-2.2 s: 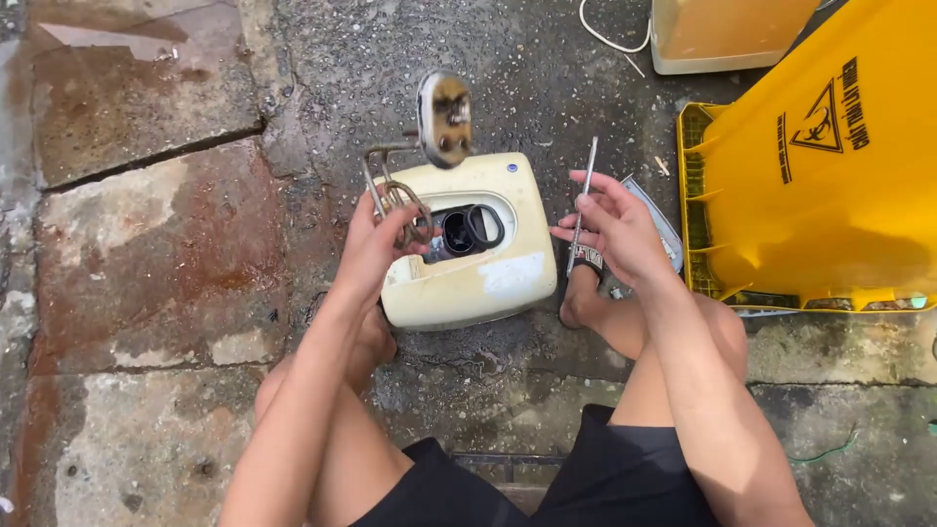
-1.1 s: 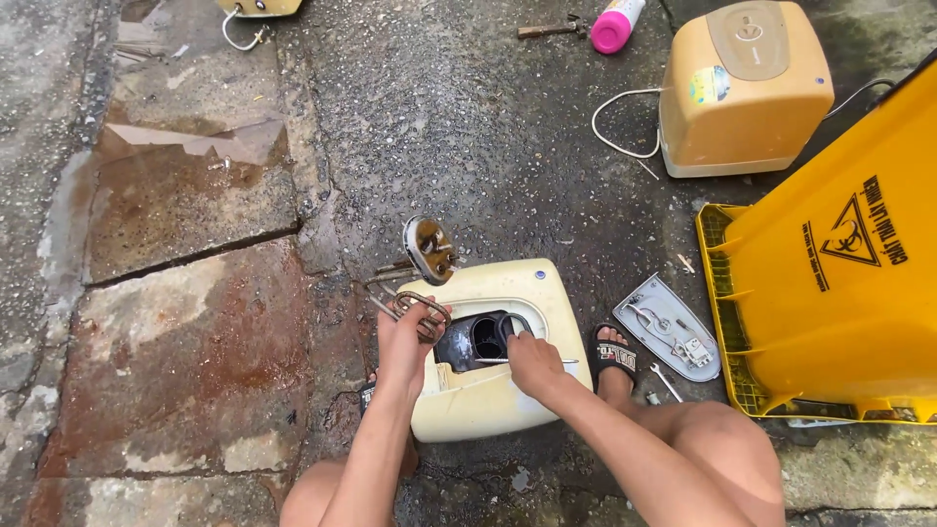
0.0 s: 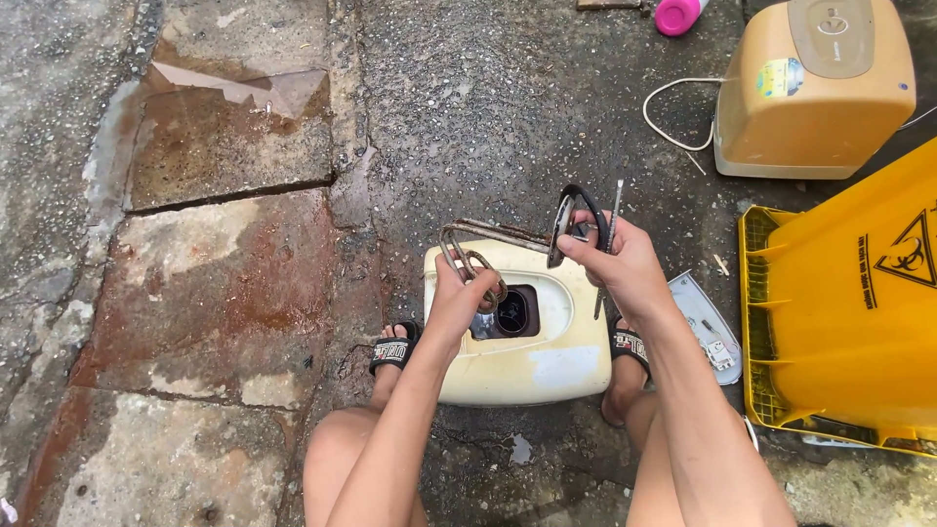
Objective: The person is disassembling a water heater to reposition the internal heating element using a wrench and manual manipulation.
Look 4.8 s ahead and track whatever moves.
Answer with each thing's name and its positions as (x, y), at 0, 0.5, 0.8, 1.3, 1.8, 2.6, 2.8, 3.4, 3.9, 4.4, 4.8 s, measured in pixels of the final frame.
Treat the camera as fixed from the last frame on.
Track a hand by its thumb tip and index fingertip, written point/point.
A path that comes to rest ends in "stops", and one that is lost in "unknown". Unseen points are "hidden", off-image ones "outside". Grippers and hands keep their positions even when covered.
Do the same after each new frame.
metal heating element with oval flange: (505, 246) (514, 269) (507, 272) (507, 311) (512, 333) (511, 304) (512, 310) stops
black rubber gasket ring: (583, 217) (542, 231) (529, 240) (518, 312) (531, 338) (598, 230) (610, 217) (599, 214) (587, 215) (589, 215) (559, 237)
thin metal rod: (609, 249) (572, 263) (555, 265) hidden hidden (581, 245) (596, 231) (583, 231) (564, 239) (566, 241) (547, 261)
left hand: (497, 284)/(469, 256) (503, 275)/(485, 261) (501, 256)/(501, 237) (506, 344)/(498, 327) (515, 376)/(514, 353) (502, 293)/(506, 282) (510, 295)/(506, 288) (502, 310)/(506, 326) (502, 302)/(493, 298) (507, 302)/(496, 283) (503, 308)/(498, 310)
right hand: (561, 242)/(574, 224) (532, 258)/(538, 258) (515, 261)/(524, 263) (519, 340)/(523, 338) (532, 368)/(534, 365) (579, 261)/(594, 264) (592, 244)/(606, 251) (584, 246)/(596, 248) (570, 247)/(583, 248) (572, 249)/(585, 249) (550, 268)/(557, 264)

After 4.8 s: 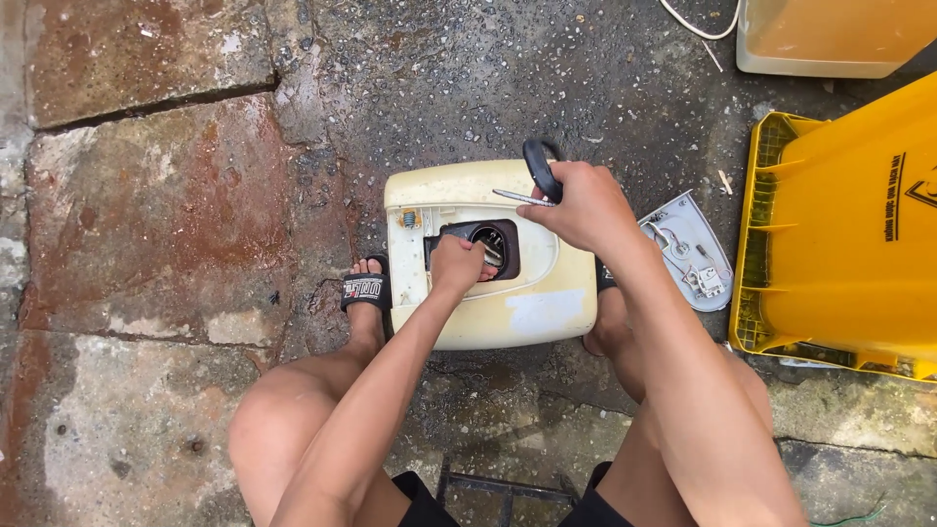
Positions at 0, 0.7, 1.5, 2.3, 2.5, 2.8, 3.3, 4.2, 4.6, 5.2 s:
black rubber gasket ring: (543, 168) (493, 226) (487, 228) (487, 237) (494, 234) (595, 189) (732, 251) (522, 253) (475, 250) (481, 249)
thin metal rod: (527, 199) (522, 238) (519, 253) (516, 263) (519, 264) (559, 201) (698, 257) (657, 293) stops
right hand: (531, 208)/(540, 202) (511, 243)/(510, 241) (504, 254)/(498, 251) (502, 256)/(499, 256) (503, 266)/(503, 260) (554, 216)/(569, 209) (697, 260)/(708, 262) (537, 271)/(533, 251) (484, 270)/(484, 264) (492, 256)/(490, 251)

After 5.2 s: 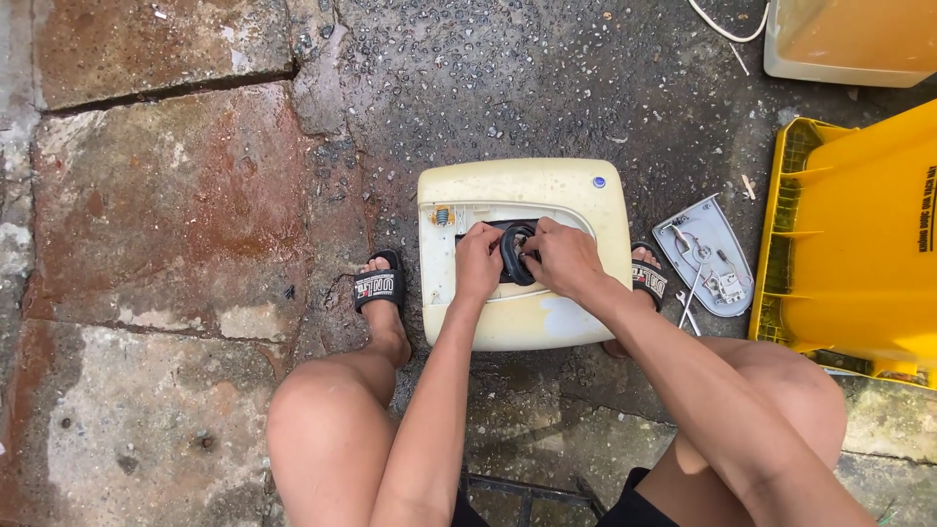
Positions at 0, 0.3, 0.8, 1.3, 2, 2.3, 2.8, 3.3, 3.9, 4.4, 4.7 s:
left hand: (501, 242)/(511, 237) (505, 250)/(494, 231) (544, 276)/(510, 231) (546, 280)/(515, 240) (530, 278)/(511, 242) (530, 274)/(513, 239) (534, 275)/(513, 254) (531, 273)/(525, 260) (526, 272)/(520, 270) (520, 267)/(524, 276) (516, 266)/(519, 272)

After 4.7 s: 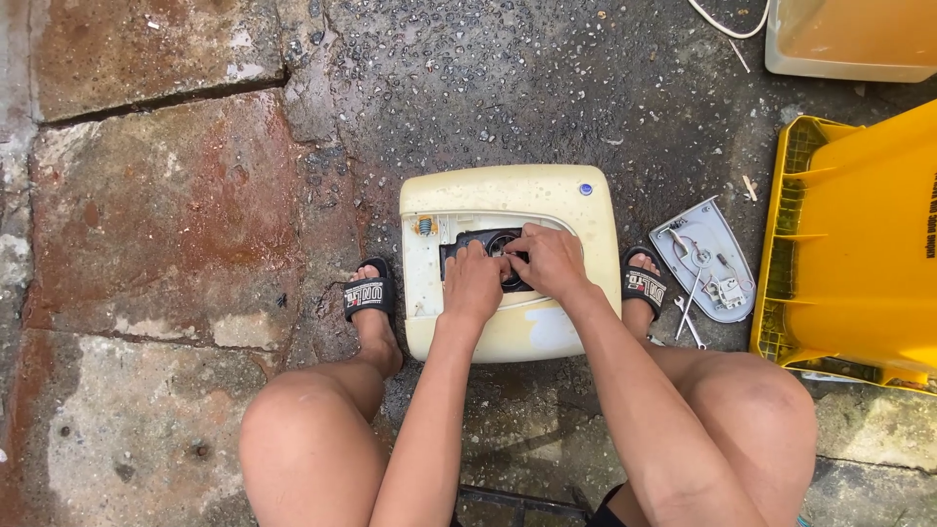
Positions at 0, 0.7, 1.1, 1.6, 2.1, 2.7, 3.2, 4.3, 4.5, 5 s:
left hand: (502, 274)/(505, 279) (505, 278)/(495, 260) (500, 275)/(495, 248) (496, 259)/(499, 245) (500, 254)/(500, 251) (497, 256)/(498, 248) (495, 250)/(492, 247) (493, 261)/(493, 251) stops

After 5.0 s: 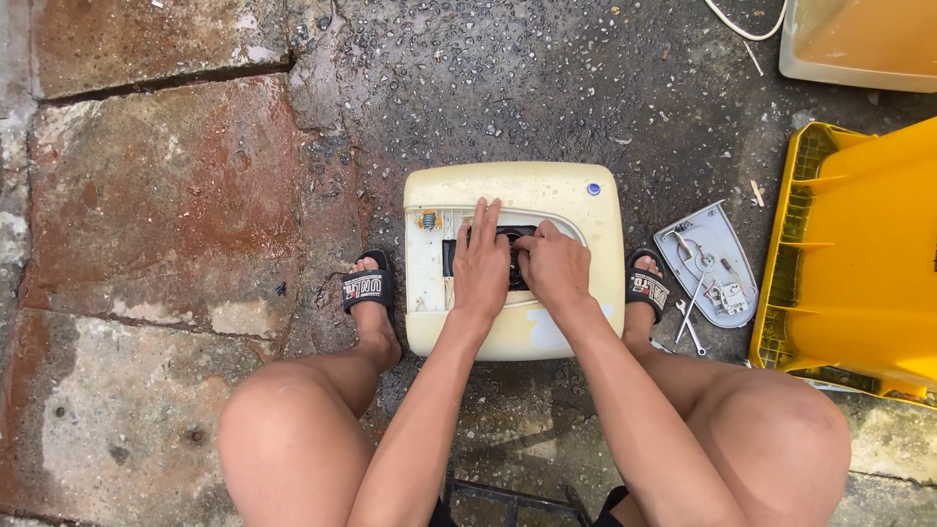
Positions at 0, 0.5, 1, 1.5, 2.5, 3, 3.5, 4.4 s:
right hand: (527, 253)/(515, 248) (531, 273)/(519, 266) (518, 289)/(503, 277) (510, 289)/(500, 283) (513, 262)/(510, 260) (516, 263)/(514, 260) (531, 255)/(534, 244) (524, 280)/(520, 273)

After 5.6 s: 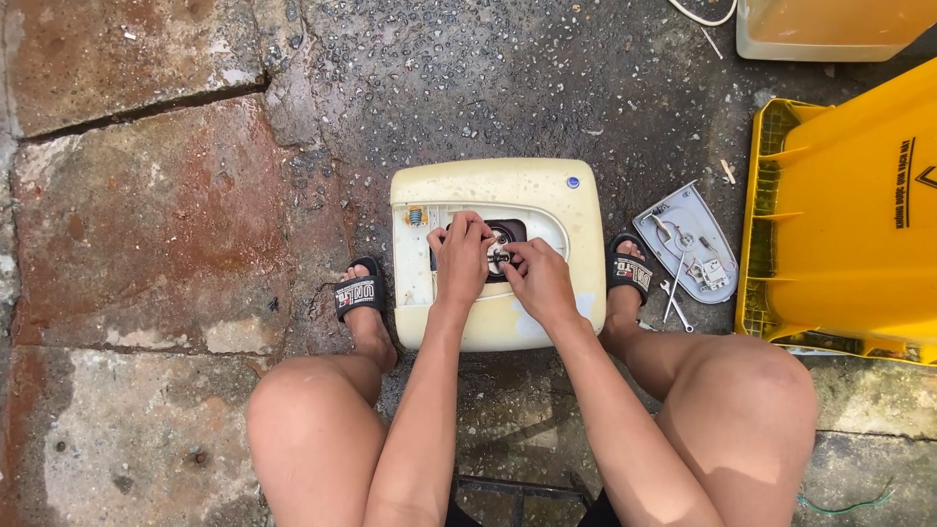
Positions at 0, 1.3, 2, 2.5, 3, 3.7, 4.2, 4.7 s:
right hand: (507, 268)/(505, 250) (498, 254)/(495, 251) (503, 237)/(504, 229) (507, 234)/(506, 224) (503, 244)/(502, 238) (611, 198)/(602, 179) (717, 295)/(716, 289) (660, 233)/(664, 231)

